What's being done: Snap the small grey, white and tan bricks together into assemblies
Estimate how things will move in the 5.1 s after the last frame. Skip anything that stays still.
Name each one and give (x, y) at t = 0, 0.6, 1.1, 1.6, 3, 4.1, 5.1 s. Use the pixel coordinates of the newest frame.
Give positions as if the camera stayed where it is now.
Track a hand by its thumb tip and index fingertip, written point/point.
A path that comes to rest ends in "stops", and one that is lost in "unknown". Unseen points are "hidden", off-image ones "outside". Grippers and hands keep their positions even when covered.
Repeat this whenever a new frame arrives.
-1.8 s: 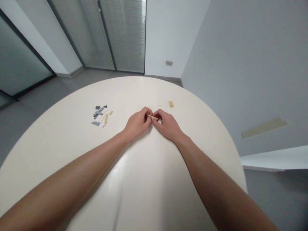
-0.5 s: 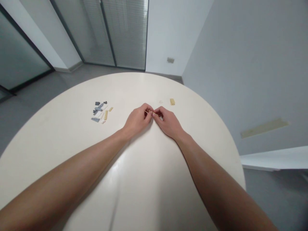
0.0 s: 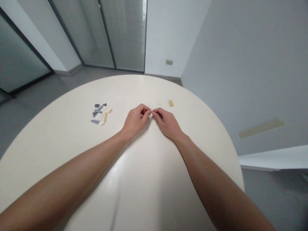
thin tan brick: (152, 112) (152, 111) (153, 110) (157, 108) (169, 102) stops
left hand: (150, 111)/(151, 113) (148, 109)/(150, 111) (148, 109)/(150, 110) (148, 110)/(149, 109) (150, 113)/(151, 112) (129, 110)/(120, 105) (150, 126)/(159, 111)
right hand: (153, 113)/(150, 114) (153, 115)/(150, 112) (155, 112)/(150, 113) (161, 111)/(158, 110) (165, 110)/(169, 107) (163, 119)/(164, 113) (158, 118)/(155, 117)

